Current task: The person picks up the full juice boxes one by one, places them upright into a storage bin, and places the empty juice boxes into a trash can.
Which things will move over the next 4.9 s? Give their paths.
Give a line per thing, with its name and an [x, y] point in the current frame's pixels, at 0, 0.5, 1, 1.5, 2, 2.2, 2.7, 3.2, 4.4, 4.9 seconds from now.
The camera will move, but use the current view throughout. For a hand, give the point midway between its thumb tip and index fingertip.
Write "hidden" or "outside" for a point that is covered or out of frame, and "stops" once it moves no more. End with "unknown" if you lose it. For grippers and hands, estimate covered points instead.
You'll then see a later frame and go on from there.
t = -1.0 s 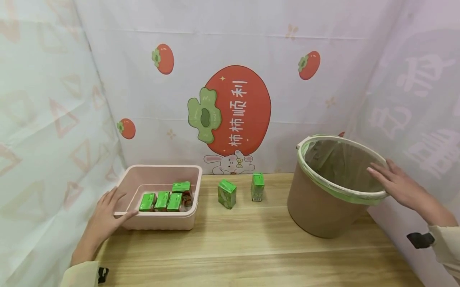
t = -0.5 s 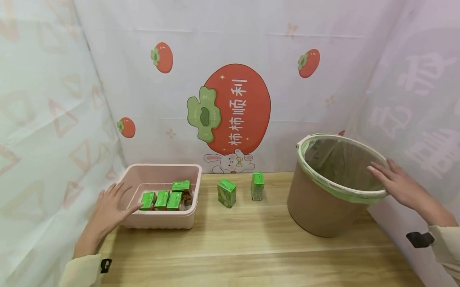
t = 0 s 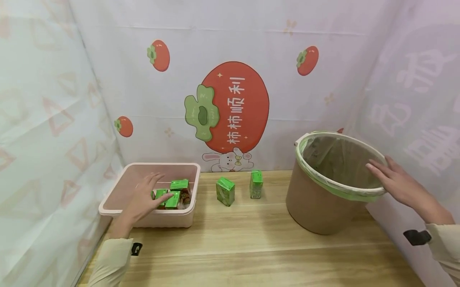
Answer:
green juice box: [226, 192] [226, 192] [226, 192] [226, 192] [227, 191] [227, 191] [234, 187] [259, 170] [322, 140] hidden
left hand: [167, 185] [197, 181] [228, 181] [229, 178] [225, 184] [226, 185] [232, 181] [258, 163] [321, 127] [314, 129]

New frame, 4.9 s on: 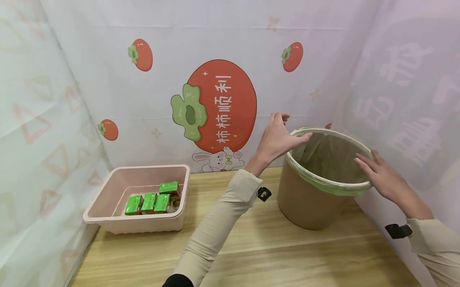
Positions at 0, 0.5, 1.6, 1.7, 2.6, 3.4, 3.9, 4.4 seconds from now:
green juice box: [247, 184] [247, 184] [247, 184] [247, 184] [247, 183] [259, 161] [275, 145] [298, 133]
left hand: [301, 126] [284, 142] [252, 170] [250, 172] [247, 178] [260, 153] [277, 135] [299, 121]

